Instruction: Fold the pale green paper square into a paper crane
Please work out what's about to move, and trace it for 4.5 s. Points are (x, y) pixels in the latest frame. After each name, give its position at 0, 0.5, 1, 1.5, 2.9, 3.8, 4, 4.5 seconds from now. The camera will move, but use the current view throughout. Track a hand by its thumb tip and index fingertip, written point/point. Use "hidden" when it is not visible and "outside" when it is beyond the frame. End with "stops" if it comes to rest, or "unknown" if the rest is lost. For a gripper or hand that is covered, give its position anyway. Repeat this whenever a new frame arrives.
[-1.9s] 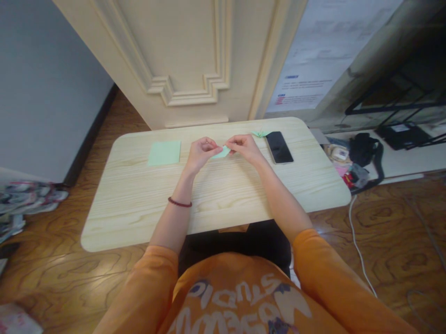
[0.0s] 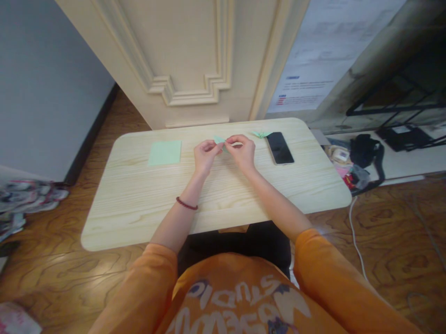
right hand: (225, 143)/(226, 143) (222, 143)/(225, 143) (221, 149)/(228, 146) (221, 149)/(226, 145) (224, 145)/(227, 142) (221, 148)/(226, 143) (220, 150)/(225, 146) (222, 154)/(224, 146)

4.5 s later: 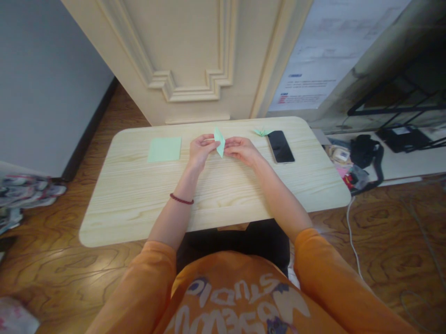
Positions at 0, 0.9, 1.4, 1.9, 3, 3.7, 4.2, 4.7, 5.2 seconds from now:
partly folded pale green paper: (220, 142) (222, 143) (224, 146) (224, 146) (221, 144) (219, 140) (218, 144) (222, 151) (221, 142)
right hand: (223, 151)/(225, 144) (223, 142)/(225, 143) (223, 143)/(227, 143) (224, 140)/(229, 143) (219, 141)/(227, 145) (222, 148)/(223, 141) (222, 147)/(225, 148) (226, 151)/(227, 151) (225, 144)/(228, 145)

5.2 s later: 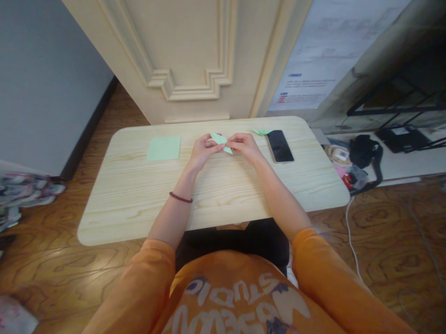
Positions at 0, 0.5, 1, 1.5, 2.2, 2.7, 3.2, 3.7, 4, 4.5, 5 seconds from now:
left hand: (226, 146)/(221, 137) (226, 147)/(224, 142) (227, 146)/(226, 144) (223, 140)/(222, 138) (225, 140)/(219, 135) (223, 138)/(218, 137) (222, 137)/(217, 137) (223, 140)/(217, 139) (223, 140)/(216, 139) (223, 140)/(220, 138) (226, 141)/(220, 140)
right hand: (224, 144)/(227, 145) (223, 139)/(228, 144) (222, 142)/(229, 148) (219, 141)/(220, 138) (222, 139)/(222, 140) (222, 139)/(222, 139) (222, 139)/(223, 137) (221, 139)/(223, 139) (221, 139)/(223, 139) (222, 139)/(225, 138) (223, 139)/(227, 139)

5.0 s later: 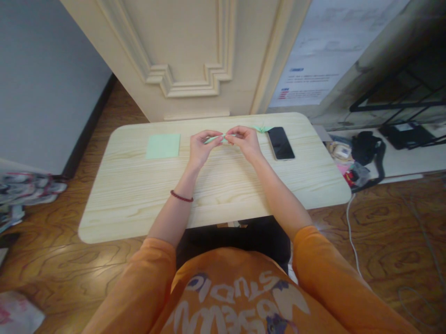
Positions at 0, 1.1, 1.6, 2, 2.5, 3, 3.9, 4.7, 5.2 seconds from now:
left hand: (226, 138)/(220, 137) (226, 137)/(221, 136) (226, 138)/(222, 137) (225, 138)/(221, 138) (227, 138)/(221, 138) (225, 137)/(220, 130) (223, 136)/(216, 132) (223, 136)/(217, 128) (223, 134)/(215, 127)

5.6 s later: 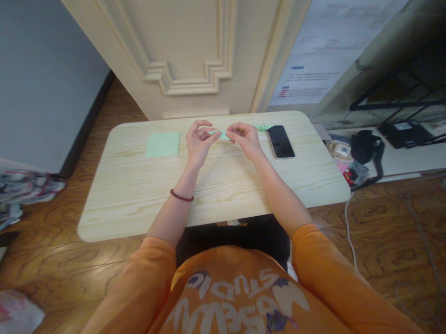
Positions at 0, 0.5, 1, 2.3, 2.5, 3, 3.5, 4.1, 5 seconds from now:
left hand: (222, 131)/(211, 126) (224, 134)/(214, 125) (225, 133)/(213, 126) (223, 135)/(210, 129) (223, 137)/(210, 130) (213, 133)/(200, 129) (228, 139)/(223, 133) (227, 138)/(220, 134) (226, 135)/(219, 137)

